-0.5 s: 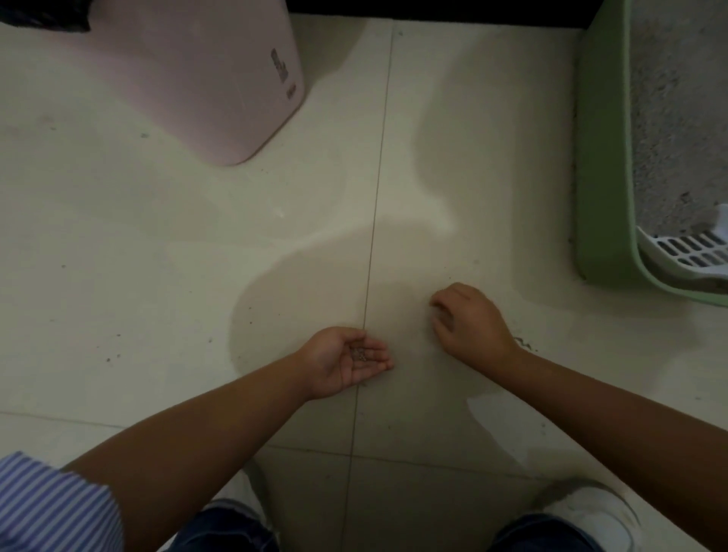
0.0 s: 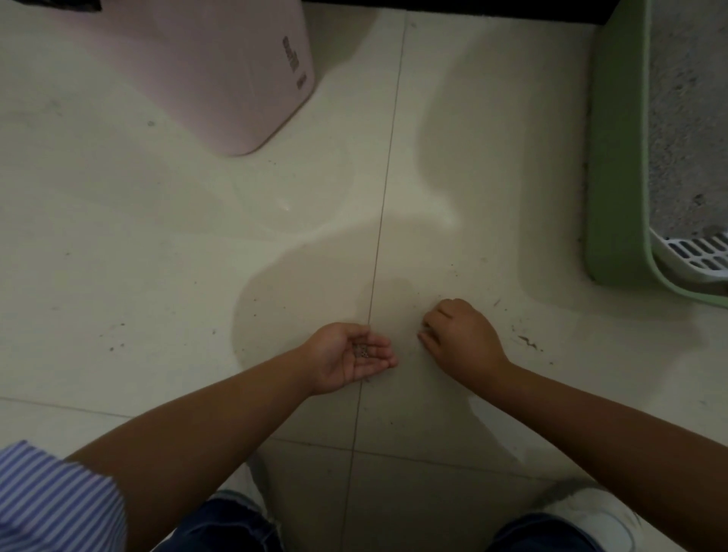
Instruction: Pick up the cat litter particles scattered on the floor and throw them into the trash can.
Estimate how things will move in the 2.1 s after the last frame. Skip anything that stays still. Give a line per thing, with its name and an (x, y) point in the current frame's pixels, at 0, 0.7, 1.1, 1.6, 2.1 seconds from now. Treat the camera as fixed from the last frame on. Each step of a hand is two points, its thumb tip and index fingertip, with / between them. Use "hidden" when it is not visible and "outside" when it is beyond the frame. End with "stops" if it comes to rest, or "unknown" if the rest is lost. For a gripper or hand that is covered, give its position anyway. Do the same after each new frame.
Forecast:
small pile of cat litter particles: (362, 351) (367, 353) (371, 348) (393, 320) outside
left hand: (372, 332)/(389, 350) (373, 335)/(393, 353) (376, 328)/(397, 345) (401, 299)/(421, 314) unknown
right hand: (428, 353)/(438, 342) (438, 333)/(445, 339) (435, 334)/(437, 331) (463, 243)/(455, 251) outside

